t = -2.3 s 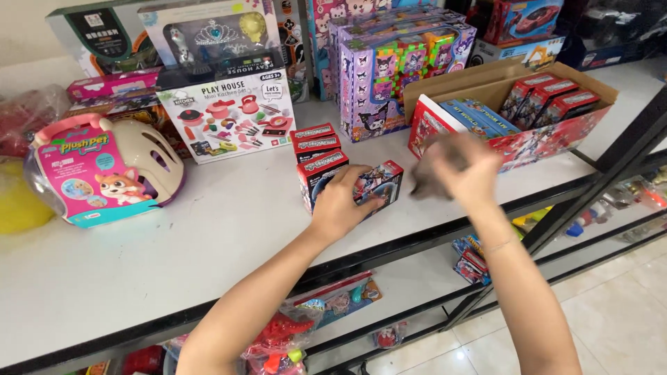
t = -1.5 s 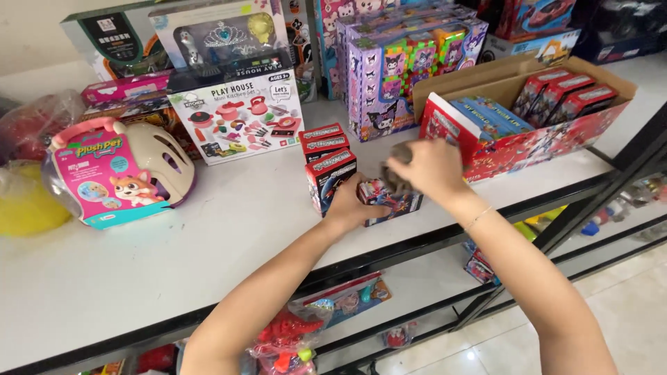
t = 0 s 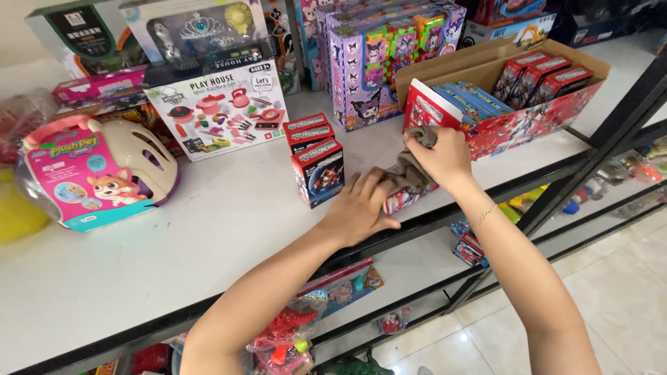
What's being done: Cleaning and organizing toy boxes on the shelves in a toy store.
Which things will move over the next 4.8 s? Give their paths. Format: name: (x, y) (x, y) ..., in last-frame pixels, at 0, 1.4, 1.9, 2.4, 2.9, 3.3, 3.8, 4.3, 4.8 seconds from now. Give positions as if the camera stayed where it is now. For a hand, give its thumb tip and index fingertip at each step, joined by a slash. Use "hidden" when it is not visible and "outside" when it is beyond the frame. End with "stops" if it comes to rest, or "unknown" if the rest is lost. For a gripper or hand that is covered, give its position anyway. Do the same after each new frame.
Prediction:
gray-brown cleaning cloth: (411, 161) (402, 164) (388, 179) (431, 155) (363, 176) (366, 179) (439, 221) (407, 184) (416, 190)
small red and black robot toy box: (406, 193) (392, 193) (386, 196) (387, 183) (371, 195) (381, 184) (395, 168) (362, 144) (344, 143)
left hand: (399, 225)/(392, 180) (402, 224)/(352, 152) (387, 224)/(367, 150) (383, 198)/(367, 177) (377, 204)/(363, 188) (379, 202)/(361, 184) (393, 207)/(398, 196) (344, 133)/(350, 123) (379, 109)/(374, 108)
right hand: (408, 137)/(413, 135) (392, 162)/(404, 152) (380, 164)/(388, 145) (424, 126)/(426, 121) (346, 167)/(356, 150) (350, 169)/(360, 150) (414, 178)/(411, 174) (373, 156)/(383, 133) (388, 157)/(396, 134)

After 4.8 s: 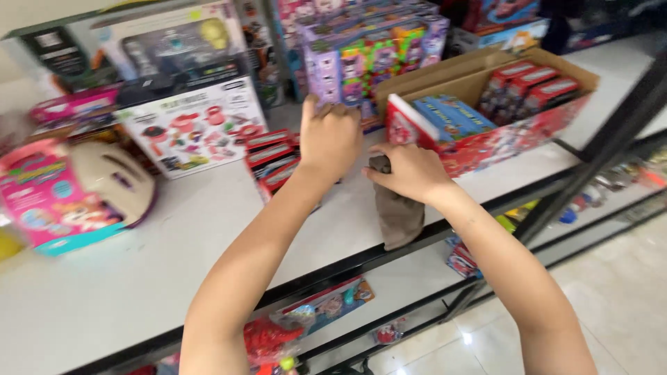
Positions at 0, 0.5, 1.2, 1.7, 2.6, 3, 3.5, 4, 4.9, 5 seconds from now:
gray-brown cleaning cloth: (397, 208) (563, 178) (536, 161) (539, 144) (413, 192) (397, 201) (401, 195) (396, 206) (388, 193) (388, 192)
small red and black robot toy box: (326, 157) (308, 156) stops
small red and black robot toy box: (552, 94) (552, 94) (533, 86) (544, 76) (356, 170) (360, 194) (367, 197) (366, 205) (356, 208) (355, 208)
left hand: (356, 125)/(352, 123) (501, 114)/(504, 111) (508, 95)/(506, 82) (529, 82)/(528, 50) (356, 185)/(333, 162) (371, 217)/(353, 183) (365, 222)/(344, 180) (369, 229)/(351, 187) (364, 230)/(362, 207) (360, 228)/(361, 205)
right hand: (367, 174)/(376, 149) (545, 139)/(569, 92) (513, 125)/(526, 103) (540, 100)/(580, 60) (440, 141)/(450, 133) (360, 158)/(374, 158) (384, 150)/(388, 150) (365, 168)/(376, 165) (313, 193)/(323, 193) (310, 193)/(326, 192)

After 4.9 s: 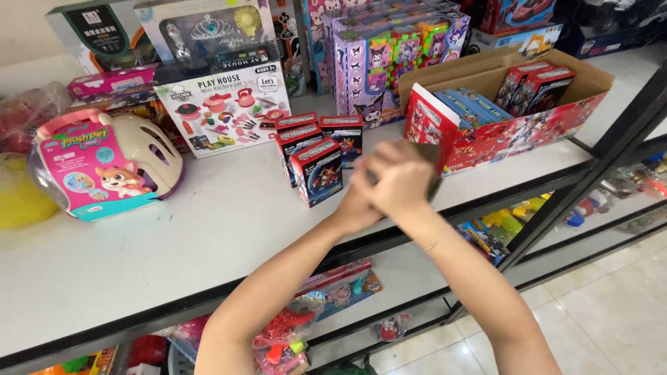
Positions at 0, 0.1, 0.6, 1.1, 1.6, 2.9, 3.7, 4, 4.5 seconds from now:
gray-brown cleaning cloth: (427, 167) (427, 167) (424, 175) (433, 174) (423, 177) (426, 184) (438, 195) (442, 193) (444, 202)
small red and black robot toy box: (390, 185) (389, 186) (384, 187) (393, 179) (370, 201) (382, 194) (390, 190) (404, 145) (389, 171)
left hand: (395, 207)/(400, 181) (391, 206)/(400, 179) (398, 204)/(379, 167) (399, 189)/(389, 161) (384, 199)/(372, 173) (383, 199)/(388, 183) (384, 199)/(379, 176) (382, 180)/(377, 157) (385, 190)/(377, 149)
right hand: (357, 165)/(366, 166) (354, 166)/(368, 166) (388, 149)/(397, 154) (465, 120)/(456, 131) (354, 172)/(363, 166) (377, 161)/(389, 164) (401, 161)/(410, 160) (462, 160)/(462, 142) (404, 186)/(406, 144)

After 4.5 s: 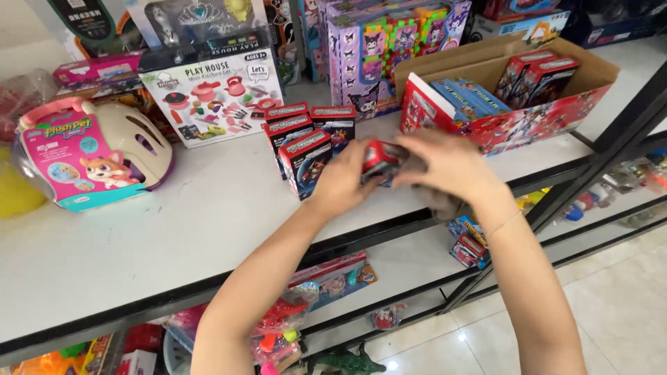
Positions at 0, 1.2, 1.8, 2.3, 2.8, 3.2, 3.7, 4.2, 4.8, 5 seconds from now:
gray-brown cleaning cloth: (438, 196) (419, 181) (418, 210) (406, 202) (390, 176) (416, 196) (403, 157) (397, 196) (397, 198) (438, 202)
small red and black robot toy box: (381, 162) (385, 179) (387, 183) (380, 189) (386, 190) (389, 181) (390, 174) (371, 157) (346, 140) (343, 146)
left hand: (378, 183)/(370, 140) (381, 199)/(378, 165) (394, 212)/(361, 136) (392, 208)/(352, 131) (393, 209)/(358, 130) (394, 211)/(367, 137) (400, 199)/(376, 132) (390, 159)/(375, 137) (371, 162)/(373, 140) (422, 193)/(430, 165)
right hand: (397, 178)/(400, 135) (404, 120)/(418, 127) (399, 192)/(395, 176) (396, 187)/(387, 175) (380, 157)/(381, 140) (415, 177)/(408, 160) (382, 133)/(391, 120) (376, 200)/(394, 161) (379, 169)/(385, 142) (430, 177)/(437, 140)

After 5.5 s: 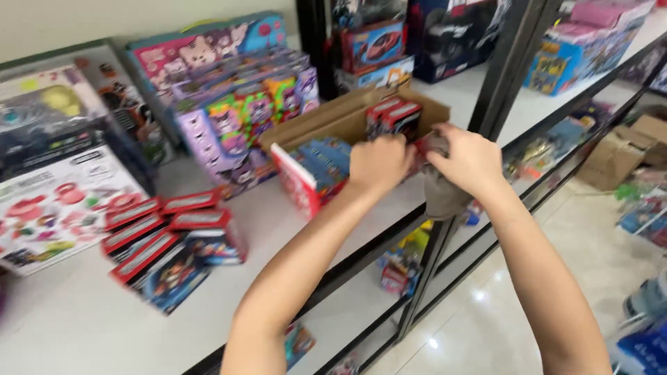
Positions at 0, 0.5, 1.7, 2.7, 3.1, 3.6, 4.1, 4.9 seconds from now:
gray-brown cleaning cloth: (443, 187) (446, 146) (329, 243) (276, 263) (273, 268) (274, 255) (272, 276) (295, 259)
small red and black robot toy box: (401, 120) (408, 106) (286, 191) (265, 253) (262, 259) (257, 265) (268, 270) (272, 256)
left hand: (412, 148)/(399, 152) (397, 119)/(397, 106) (292, 220)/(251, 186) (282, 272)/(262, 244) (284, 274)/(264, 251) (283, 279)/(276, 259) (286, 278)/(270, 259) (286, 273)/(263, 251)
right hand: (429, 154)/(435, 127) (425, 113)/(425, 109) (314, 185)/(311, 158) (249, 222)/(262, 221) (251, 251)/(253, 237) (229, 270)/(240, 268) (241, 243)/(255, 244) (269, 217)/(282, 220)

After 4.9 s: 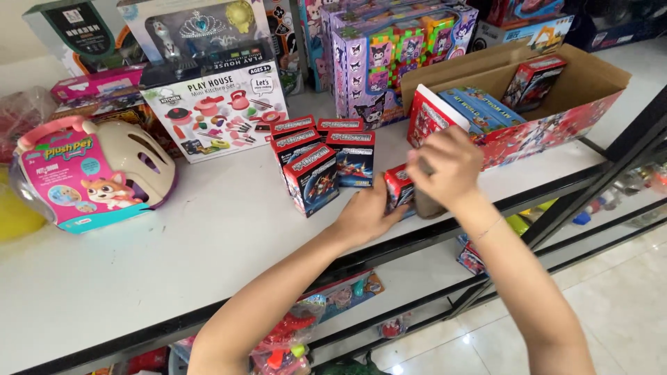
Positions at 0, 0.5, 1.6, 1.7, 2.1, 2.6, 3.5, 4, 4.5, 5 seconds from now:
gray-brown cleaning cloth: (427, 194) (422, 199) (450, 196) (442, 201) (406, 212) (401, 220) (395, 228) (436, 214) (485, 173) (417, 197)
small red and black robot toy box: (399, 189) (395, 191) (398, 190) (396, 192) (381, 198) hidden hidden (406, 171) (401, 195) (393, 205)
left hand: (406, 208)/(385, 184) (404, 211)/(381, 182) (403, 211)/(390, 161) (402, 212)/(392, 169) (396, 212)/(384, 186) (393, 213)/(384, 182) (392, 214)/(385, 192) (388, 181)/(379, 174) (399, 208)/(393, 156) (398, 201)/(382, 174)
right hand: (412, 150)/(423, 156) (407, 155)/(414, 157) (420, 200)/(426, 172) (412, 209)/(407, 172) (375, 171)/(389, 174) (380, 177)/(390, 183) (378, 179)/(378, 177) (448, 176)/(446, 172) (418, 209)/(413, 175) (380, 160)/(391, 165)

